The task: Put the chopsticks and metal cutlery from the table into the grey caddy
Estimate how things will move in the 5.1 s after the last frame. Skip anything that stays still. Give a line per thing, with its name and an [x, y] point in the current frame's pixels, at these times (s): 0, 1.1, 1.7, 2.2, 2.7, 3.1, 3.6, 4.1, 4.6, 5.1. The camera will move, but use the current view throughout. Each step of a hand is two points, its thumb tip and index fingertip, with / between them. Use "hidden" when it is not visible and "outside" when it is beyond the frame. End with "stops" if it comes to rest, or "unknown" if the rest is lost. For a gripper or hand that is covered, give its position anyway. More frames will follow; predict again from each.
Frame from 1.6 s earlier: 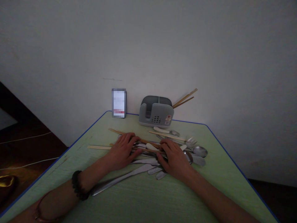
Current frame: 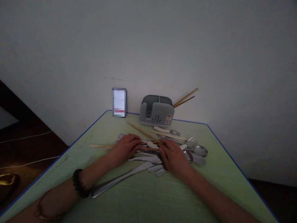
light wooden chopstick: [145, 133] [141, 134] [141, 135] [141, 135] [173, 131] [182, 144] [188, 126] [177, 90] [170, 101] [170, 101]
left hand: [140, 146]/[143, 143] [139, 145]/[143, 136] [124, 125]/[125, 128] [134, 131]/[135, 136] [140, 142]/[141, 143] [144, 152]/[147, 149] [139, 142]/[141, 141] [138, 143]/[143, 143] [138, 143]/[142, 142] [143, 161]/[149, 144]
right hand: [160, 149]/[156, 144] [165, 145]/[157, 138] [164, 145]/[160, 141] [163, 147]/[158, 141] [167, 141]/[164, 145] [162, 146]/[162, 146] [187, 125]/[181, 126] [171, 91]/[170, 95] [169, 112]/[166, 101] [167, 148]/[167, 136]

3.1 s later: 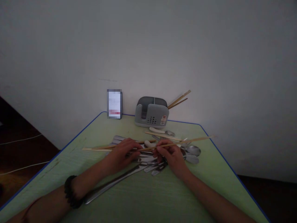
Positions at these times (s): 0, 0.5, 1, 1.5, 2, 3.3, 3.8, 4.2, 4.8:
light wooden chopstick: [176, 144] [182, 127] [171, 92] [165, 102] stops
left hand: [139, 153]/[142, 150] [134, 143]/[136, 142] [133, 144]/[138, 144] [133, 144]/[137, 143] [138, 162]/[144, 145] [139, 153]/[141, 149] [140, 157]/[147, 155] [140, 159]/[147, 156] [141, 158]/[142, 155]
right hand: [156, 147]/[157, 146] [179, 125]/[174, 126] [165, 92]/[164, 97] [163, 113]/[160, 103] [161, 148]/[162, 136] [162, 155]/[158, 148] [160, 158]/[155, 151] [163, 157]/[156, 151] [161, 158]/[157, 149]

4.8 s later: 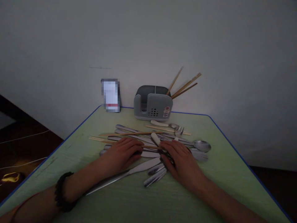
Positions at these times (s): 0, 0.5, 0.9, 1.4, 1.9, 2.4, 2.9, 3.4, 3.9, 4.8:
brown wooden chopstick: [144, 147] [144, 147] [144, 147] [144, 147] [144, 147] [143, 150] [147, 148] [146, 148] [145, 146] [149, 152]
white-handled fork: [160, 144] [160, 144] [160, 144] [160, 144] [160, 144] [160, 144] [165, 148] [168, 151] [165, 146] [164, 146]
left hand: [141, 155]/[143, 152] [140, 157]/[144, 156] [139, 149]/[141, 150] [139, 154]/[141, 154] [141, 157]/[145, 149] [139, 155]/[143, 137] [139, 156]/[149, 147] [139, 165]/[151, 156] [139, 163]/[151, 153] [134, 147]/[142, 144]
right hand: [164, 155]/[159, 145] [164, 154]/[159, 145] [165, 153]/[161, 142] [164, 159]/[160, 155] [163, 160]/[161, 142] [168, 160]/[171, 139] [172, 149]/[168, 146] [166, 158]/[167, 142] [169, 152]/[166, 144] [167, 155]/[166, 155]

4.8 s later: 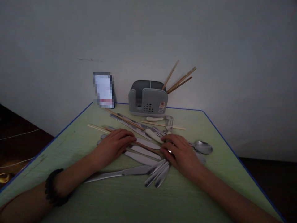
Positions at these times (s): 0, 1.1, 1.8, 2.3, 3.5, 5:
brown wooden chopstick: [144, 146] [150, 133] [161, 139] [170, 138] [143, 107] [166, 79]
left hand: [129, 142]/[137, 139] [126, 135]/[129, 133] [130, 143]/[132, 139] [132, 143]/[135, 139] [127, 135]/[131, 135] [130, 139]/[133, 138]
right hand: [162, 149]/[161, 149] [178, 136]/[172, 129] [172, 142]/[162, 135] [171, 139]/[164, 134] [138, 94]/[140, 98] [156, 89]/[157, 72]

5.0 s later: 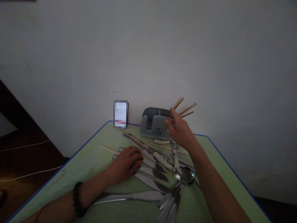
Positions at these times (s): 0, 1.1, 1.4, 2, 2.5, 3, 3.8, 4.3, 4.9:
tan wooden chopstick: [141, 145] [141, 145] [141, 145] [141, 145] [142, 146] [139, 148] [140, 151] stops
white-handled fork: [168, 165] [168, 165] [168, 165] [161, 167] [161, 171] [164, 170] [158, 172] stops
left hand: [141, 162]/[143, 160] [137, 154]/[140, 146] [143, 152]/[145, 144] [134, 154]/[134, 153] [138, 154]/[141, 143] [141, 157]/[146, 152] [142, 162]/[146, 152] [140, 157]/[142, 156] [141, 158]/[141, 159]
right hand: [166, 120]/[167, 107] [163, 165]/[161, 157] [159, 165]/[156, 157] [162, 166]/[156, 158] [161, 165]/[157, 163] [173, 157]/[171, 152] [167, 155]/[171, 142] [167, 156]/[169, 146] [169, 156]/[168, 149]

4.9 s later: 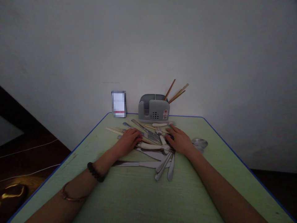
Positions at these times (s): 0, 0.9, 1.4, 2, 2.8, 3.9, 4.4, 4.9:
tan wooden chopstick: [141, 138] [151, 132] [156, 133] [163, 131] [168, 132] [171, 131] [171, 131] [174, 127]
left hand: [141, 138]/[141, 139] [141, 133]/[142, 131] [141, 134]/[141, 134] [141, 133]/[142, 131] [142, 133]/[142, 132] [140, 132]/[139, 131] stops
right hand: [167, 135]/[166, 130] [163, 130]/[162, 130] [169, 130]/[167, 129] [162, 132]/[163, 131] [160, 133]/[160, 132] [161, 132]/[160, 130] [163, 132]/[159, 129] [174, 126]/[170, 125]

